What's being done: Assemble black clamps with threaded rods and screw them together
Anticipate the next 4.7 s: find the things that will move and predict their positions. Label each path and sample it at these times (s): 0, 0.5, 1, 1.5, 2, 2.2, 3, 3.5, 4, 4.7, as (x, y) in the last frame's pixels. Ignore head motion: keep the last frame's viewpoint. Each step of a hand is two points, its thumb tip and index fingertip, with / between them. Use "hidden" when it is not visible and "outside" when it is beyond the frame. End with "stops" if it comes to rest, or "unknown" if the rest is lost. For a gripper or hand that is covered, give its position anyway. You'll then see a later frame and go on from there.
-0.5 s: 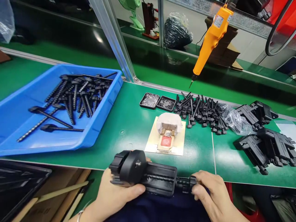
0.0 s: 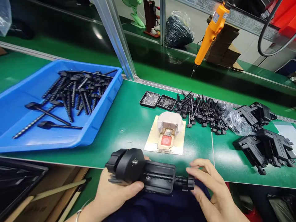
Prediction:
black plastic clamp: (142, 173) (140, 170) (144, 171) (145, 172) (146, 175) (147, 176) (146, 178) (147, 177) (147, 179) (145, 180)
left hand: (143, 179)/(144, 161) (141, 174)/(142, 159) (148, 177)/(144, 160) (147, 178)/(142, 159) unknown
right hand: (192, 189)/(187, 168) (189, 185)/(187, 169) (187, 188)/(185, 172) (185, 188)/(183, 171) (182, 191)/(178, 175) (181, 186)/(181, 173) (180, 189)/(183, 174) (186, 183)/(181, 180) (184, 185)/(182, 181) (182, 190)/(177, 178)

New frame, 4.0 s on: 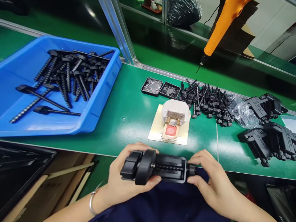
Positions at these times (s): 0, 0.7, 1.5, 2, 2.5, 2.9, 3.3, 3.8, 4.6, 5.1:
black plastic clamp: (153, 168) (151, 169) (147, 171) (135, 166) (193, 126) (181, 122) (184, 127) (187, 122) (182, 129) (181, 133)
black threaded rod with knob: (177, 168) (176, 167) (172, 164) hidden hidden hidden hidden hidden hidden hidden
left hand: (157, 168)/(150, 152) (155, 171)/(147, 152) (146, 176)/(140, 159) (133, 150)/(152, 131) (147, 134)/(144, 82) (174, 141)/(179, 107) (177, 134)/(177, 107) (179, 141)/(174, 125) (178, 143)/(178, 120) (177, 139)/(179, 122)
right hand: (190, 175)/(188, 171) (189, 181)/(183, 168) (182, 160)/(177, 160) (139, 187)/(142, 157) (181, 124)/(183, 100) (176, 135)/(191, 110) unknown

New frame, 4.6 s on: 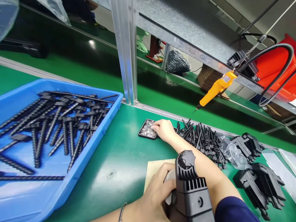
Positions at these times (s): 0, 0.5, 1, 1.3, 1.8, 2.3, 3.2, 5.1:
black plastic clamp: (192, 194) (192, 200) (193, 200) (192, 199) (193, 199) (193, 200) (195, 207) (199, 211)
left hand: (186, 213)/(190, 185) (185, 207)/(190, 187) (185, 206)/(192, 186) (186, 210)/(191, 186) (191, 215)/(193, 181) (190, 213)/(193, 182) (186, 203)/(191, 190) (182, 201)/(189, 190)
right hand: (151, 124)/(153, 128) (208, 213)/(202, 216) unknown

